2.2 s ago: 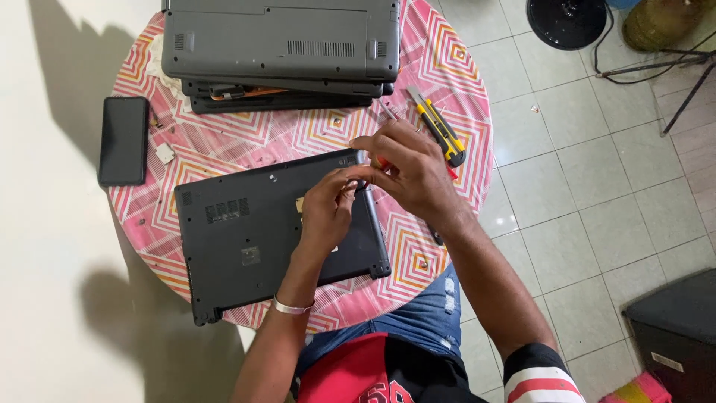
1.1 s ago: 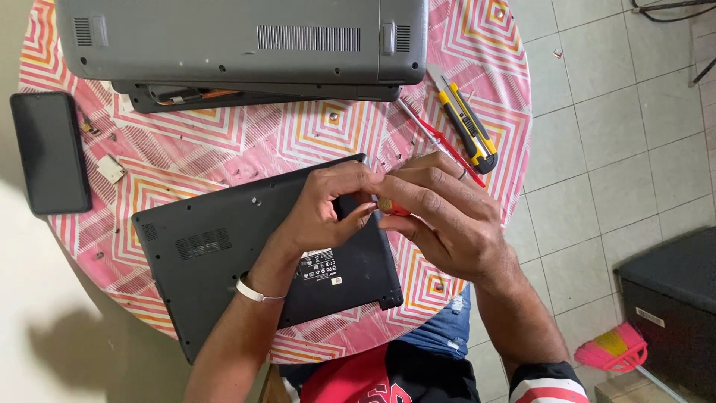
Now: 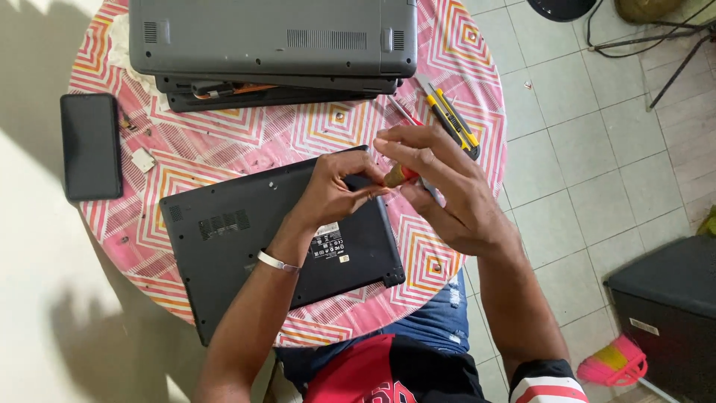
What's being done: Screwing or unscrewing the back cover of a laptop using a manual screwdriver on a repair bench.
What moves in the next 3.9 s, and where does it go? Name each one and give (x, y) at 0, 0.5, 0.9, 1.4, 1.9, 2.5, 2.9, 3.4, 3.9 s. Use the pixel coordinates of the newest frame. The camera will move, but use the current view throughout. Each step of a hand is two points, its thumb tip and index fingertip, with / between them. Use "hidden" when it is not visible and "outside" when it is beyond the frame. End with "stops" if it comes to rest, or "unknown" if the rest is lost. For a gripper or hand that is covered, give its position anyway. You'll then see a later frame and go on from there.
red screwdriver with amber handle: (395, 177) (402, 175) (408, 175) (403, 186) (404, 193) (396, 199) (395, 199) (391, 195) (409, 202)
left hand: (393, 191)/(386, 187) (391, 183)/(386, 184) (400, 188)/(395, 188) (391, 185)/(388, 188) (387, 189)/(391, 197) (392, 193)/(395, 197) (395, 196)/(383, 201) (384, 194)/(373, 205) (382, 198)/(384, 204)
right hand: (407, 184)/(379, 146) (400, 179)/(379, 150) (375, 181)/(405, 170) (370, 189)/(394, 172) (376, 194)/(382, 167) (397, 198)/(382, 183) (404, 196)/(382, 186) (380, 208)/(393, 178) (391, 207)/(397, 189)

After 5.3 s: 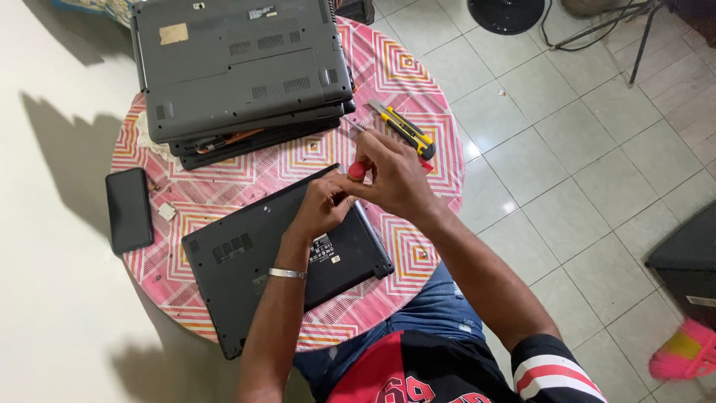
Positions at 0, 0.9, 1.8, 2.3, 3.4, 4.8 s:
red screwdriver with amber handle: (355, 175) (393, 221) (423, 258) (426, 230) (417, 224) (417, 227)
left hand: (359, 193)/(364, 191) (204, 318)/(204, 318) (243, 271)/(236, 260) (380, 254)/(361, 221) (363, 157)/(370, 153) (368, 145)/(367, 146)
right hand: (335, 180)/(357, 163) (385, 237)/(377, 221) (406, 266)/(393, 247) (412, 237)/(403, 218) (411, 239)/(404, 219) (414, 251)/(399, 227)

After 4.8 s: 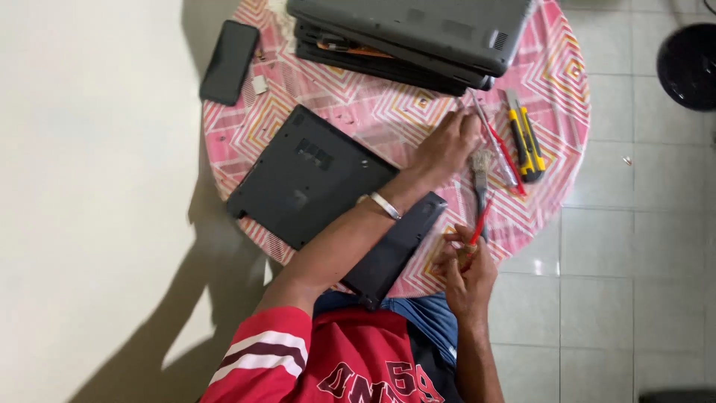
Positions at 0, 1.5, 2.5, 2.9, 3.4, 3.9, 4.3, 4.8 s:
red screwdriver with amber handle: (474, 238) (477, 234) (468, 186) (457, 182) (465, 181) (455, 185) stops
left hand: (480, 131)/(478, 132) (451, 197)/(464, 195) (442, 187)/(455, 182) stops
right hand: (456, 257)/(457, 228) (466, 243)/(473, 218) (453, 200)/(462, 204) (446, 199)/(457, 205) (454, 195)/(454, 195) (445, 204)/(452, 198) stops

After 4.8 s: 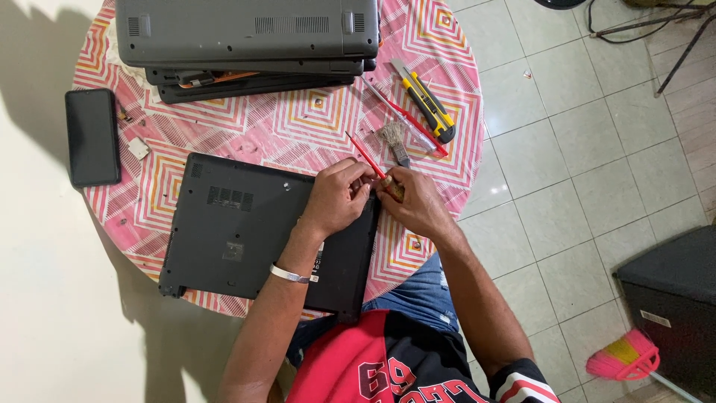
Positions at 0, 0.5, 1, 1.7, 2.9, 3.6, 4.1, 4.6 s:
red screwdriver with amber handle: (381, 175) (382, 174) (391, 173) (421, 189) (399, 192) (405, 186) (388, 187) (395, 191)
left hand: (368, 186)/(377, 179) (371, 184)/(377, 180) (370, 182)/(375, 176) (369, 191)/(377, 189) (385, 195)/(385, 197) (391, 192)/(391, 191) stops
right hand: (376, 196)/(382, 188) (376, 190)/(382, 190) (394, 195)/(390, 179) (426, 188)/(436, 168) (392, 189)/(385, 175) (397, 180)/(382, 145) (395, 189)/(363, 164) (401, 185)/(371, 164)

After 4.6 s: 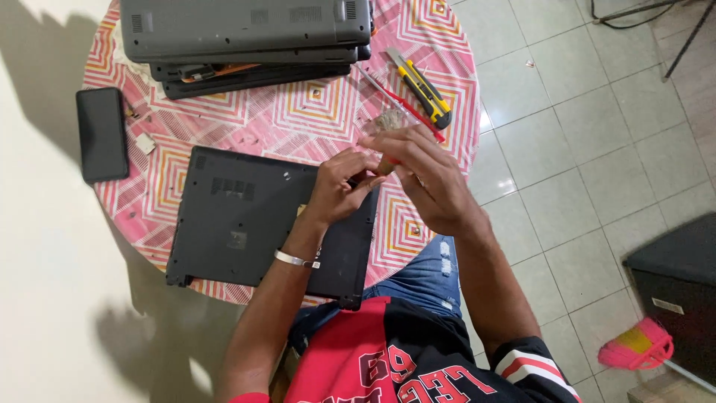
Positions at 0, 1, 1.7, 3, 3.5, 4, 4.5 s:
left hand: (387, 175)/(383, 175) (388, 174)/(383, 170) (387, 174)/(384, 174) (388, 170)/(389, 169) (373, 182)/(376, 182) (383, 176)/(391, 173) (378, 183)/(390, 180)
right hand: (391, 160)/(361, 140) (366, 162)/(368, 155) (390, 154)/(365, 151) (362, 175)/(369, 153) (362, 154)/(376, 154) (375, 164)/(372, 146) (389, 168)/(368, 144)

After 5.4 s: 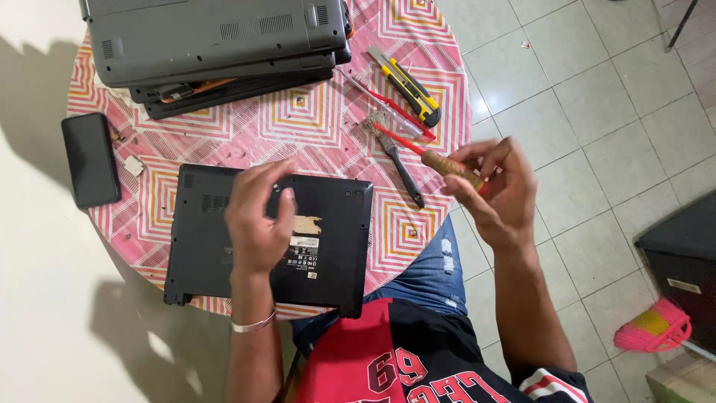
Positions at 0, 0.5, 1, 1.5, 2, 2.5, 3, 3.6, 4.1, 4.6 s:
black laptop: (270, 237) (266, 241) (261, 243) (237, 253) (242, 243) (239, 243) (252, 239) (260, 239) (274, 234) (287, 232)
red screwdriver with amber handle: (432, 160) (364, 257) (371, 252) (341, 226) (295, 283) (288, 288) (338, 250) (387, 182) (366, 170) (365, 173)
left hand: (284, 189)/(292, 161) (171, 254)/(171, 253) (208, 295)/(184, 292) (207, 299)/(172, 291) (257, 291)/(181, 261) (255, 292)/(179, 260) (203, 290)/(175, 278) (201, 290)/(186, 284) (218, 293)/(212, 302) (190, 200)/(182, 195)
right hand: (451, 174)/(483, 170) (394, 226)/(385, 214) (384, 217)/(372, 197) (364, 229)/(344, 213) (305, 278)/(286, 250) (296, 281)/(280, 252) (324, 242)/(317, 227) (364, 199)/(367, 186) (363, 179)/(364, 168) (366, 180)/(363, 171)

